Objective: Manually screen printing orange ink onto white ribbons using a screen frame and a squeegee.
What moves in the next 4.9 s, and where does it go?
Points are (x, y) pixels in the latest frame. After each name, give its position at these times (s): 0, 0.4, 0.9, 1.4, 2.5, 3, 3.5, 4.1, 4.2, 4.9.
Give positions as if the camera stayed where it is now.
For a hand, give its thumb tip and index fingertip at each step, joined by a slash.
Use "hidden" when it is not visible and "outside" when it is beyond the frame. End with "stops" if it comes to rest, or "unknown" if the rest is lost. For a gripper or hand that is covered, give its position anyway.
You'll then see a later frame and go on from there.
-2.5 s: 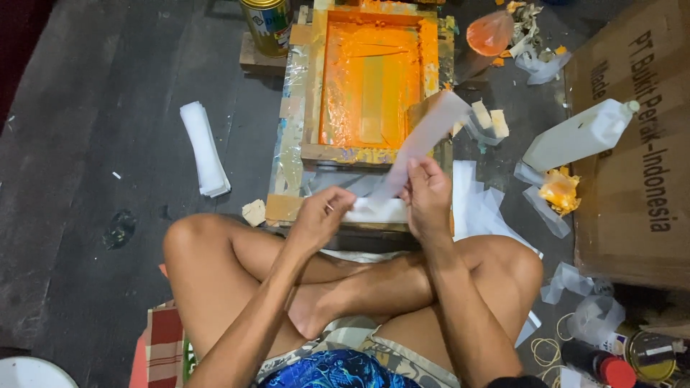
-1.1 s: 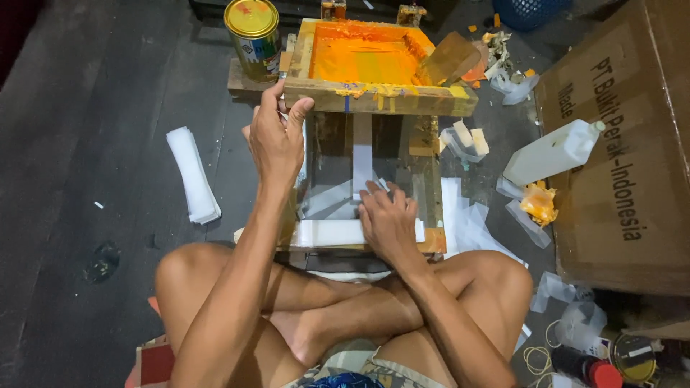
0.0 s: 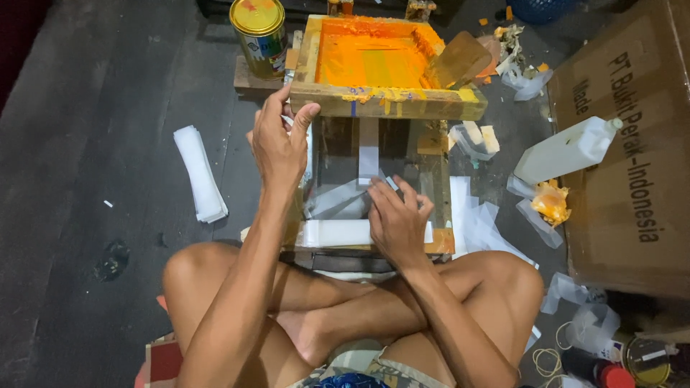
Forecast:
wooden screen printing frame with orange ink: (377, 67) (371, 100) (369, 107) stops
wooden squeegee: (459, 60) (459, 60) (459, 60) (421, 136) (374, 166) (376, 98) (370, 153) (376, 152) (374, 114) (372, 162)
single white ribbon: (369, 145) (370, 182) hidden hidden hidden hidden hidden hidden hidden hidden
left hand: (315, 106)/(290, 91) (322, 172)/(301, 153) (322, 186)/(303, 164) (329, 120)/(305, 104) (325, 123)/(306, 108) stops
right hand: (376, 204)/(368, 189) (383, 213)/(373, 202) (383, 212)/(374, 202) (413, 150)/(429, 145) (387, 178)/(374, 166) (383, 112)/(373, 98) (384, 170)/(371, 159) (388, 165)/(378, 154) (380, 131)/(370, 119) (390, 176)/(376, 164)

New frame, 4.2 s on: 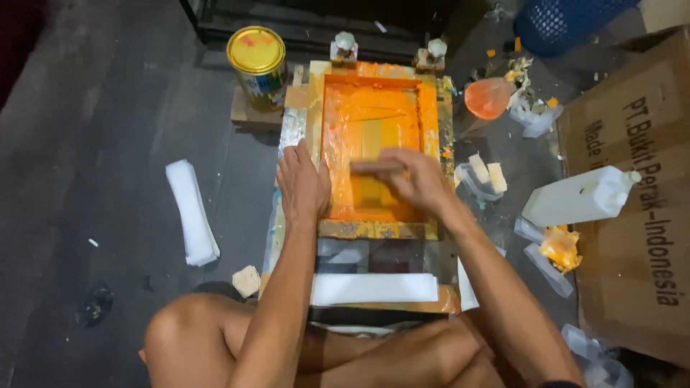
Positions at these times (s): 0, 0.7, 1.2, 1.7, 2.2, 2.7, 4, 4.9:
wooden squeegee: (376, 167) (371, 219) (373, 169) (368, 188) (371, 225) (371, 133) (372, 130) (367, 206)
right hand: (382, 176)/(371, 164) (392, 222)/(377, 209) (389, 180)/(372, 167) (383, 198)/(371, 185) (392, 228)/(375, 216) (378, 140)/(373, 128) (379, 139)/(370, 126) (391, 210)/(383, 195)

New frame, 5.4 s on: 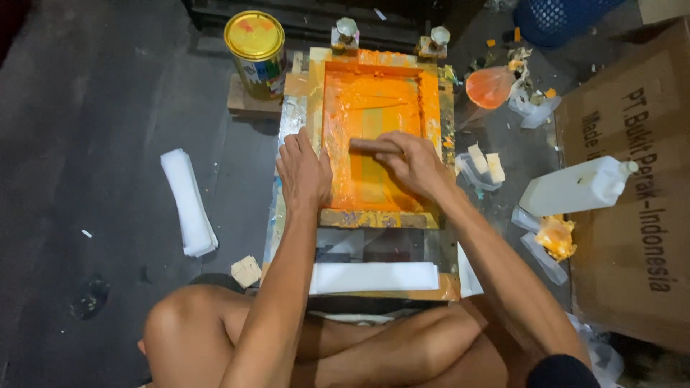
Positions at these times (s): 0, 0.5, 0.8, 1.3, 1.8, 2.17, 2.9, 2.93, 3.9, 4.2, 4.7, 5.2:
wooden squeegee: (374, 147) (379, 209) (379, 168) (374, 160) (381, 213) (376, 118) (378, 206) (378, 206) (377, 192) (379, 210) (377, 116) (377, 204)
right hand: (386, 155)/(374, 144) (394, 217)/(379, 204) (398, 178)/(382, 166) (383, 167)/(370, 157) (400, 219)/(382, 208) (383, 131)/(374, 117) (390, 211)/(375, 199) (391, 212)/(375, 201) (388, 198)/(375, 189) (392, 214)/(378, 205) (384, 124)/(377, 112) (388, 208)/(375, 199)

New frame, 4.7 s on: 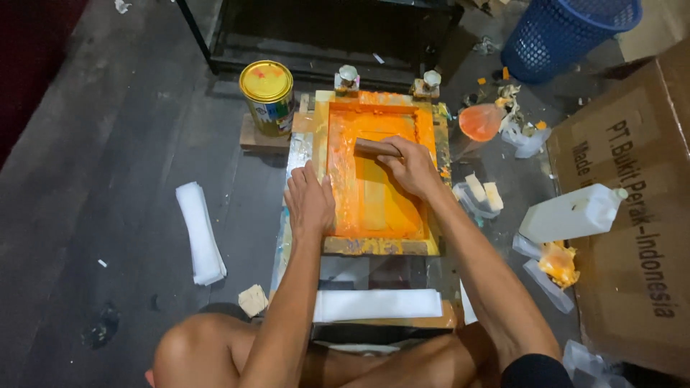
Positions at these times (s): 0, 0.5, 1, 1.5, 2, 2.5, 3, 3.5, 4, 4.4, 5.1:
wooden screen printing frame with orange ink: (375, 170) (375, 166) (374, 172) (375, 171) (375, 169) (374, 171) (374, 168) (371, 170) (374, 168) (372, 171) (380, 144)
wooden squeegee: (377, 149) (380, 231) (379, 206) (377, 183) (382, 237) (376, 150) (380, 231) (422, 198) (430, 211) stops
left hand: (326, 178)/(312, 165) (326, 178)/(311, 166) (326, 180)/(311, 168) (327, 179)/(311, 168) (326, 179)/(311, 166) (326, 179)/(311, 166) (325, 179)/(310, 167) (325, 180)/(308, 166) (326, 194)/(310, 178) (339, 255)/(309, 212) (338, 191)/(302, 161)
right hand: (384, 156)/(378, 145) (391, 235)/(378, 226) (385, 217)/(370, 206) (386, 191)/(374, 179) (398, 242)/(380, 231) (383, 157)/(373, 146) (394, 231)/(377, 225) (416, 212)/(421, 208) (429, 218)/(437, 218) (439, 234)/(465, 219) (376, 281)/(373, 258)

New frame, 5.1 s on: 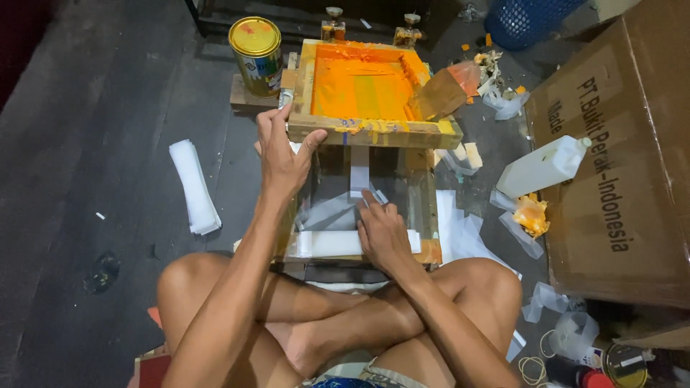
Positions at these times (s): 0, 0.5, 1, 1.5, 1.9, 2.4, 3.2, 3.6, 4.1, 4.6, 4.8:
wooden screen printing frame with orange ink: (364, 94) (364, 104) (360, 123) stops
single white ribbon: (360, 167) (360, 197) (357, 205) (210, 178) (175, 162) (206, 185) hidden hidden hidden hidden hidden
left hand: (324, 131)/(290, 105) (324, 153)/(291, 124) (325, 200)/(298, 168) (192, 193)/(237, 198) (194, 189)/(197, 191) (200, 201)/(207, 208) (207, 196)/(203, 203) (198, 184)/(190, 191) (202, 183)/(201, 191) (201, 179)/(194, 175) (270, 213)/(274, 208)
right hand: (362, 225)/(359, 205) (393, 223)/(382, 221) (425, 178)/(410, 190) (242, 174)/(223, 173) (211, 201)/(211, 194) (226, 205)/(228, 208) (221, 210)/(221, 198) (226, 192)/(225, 178) (213, 189)/(204, 172) (236, 196)/(230, 174) (303, 215)/(293, 200)

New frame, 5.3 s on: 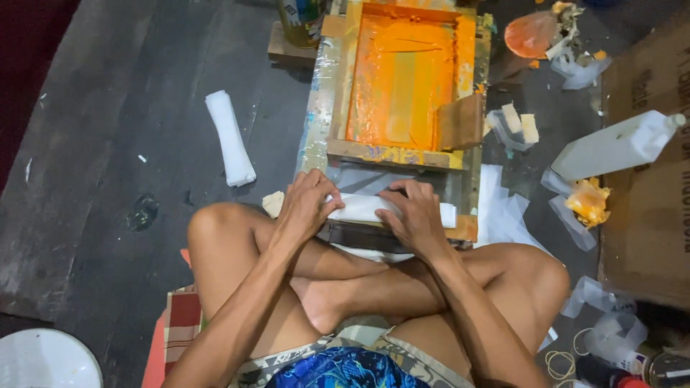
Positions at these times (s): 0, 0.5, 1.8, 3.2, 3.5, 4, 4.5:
wooden screen printing frame with orange ink: (404, 84) (404, 84) (401, 81) (415, 41) (412, 60) (404, 81) (407, 73)
single white ribbon: (367, 205) (380, 202) (431, 201) (396, 126) (397, 156) stops
left hand: (341, 205)/(338, 200) (357, 188)/(364, 190) (342, 158)/(328, 132) (345, 81)/(326, 56) (349, 121)/(330, 100) (344, 161)/(332, 141) (344, 142)/(328, 122)
right hand: (380, 211)/(382, 198) (377, 206)/(379, 197) (434, 193)/(426, 174) (392, 187)/(390, 171) (402, 194)/(399, 181) (404, 192)/(399, 181) (397, 195)/(391, 177)

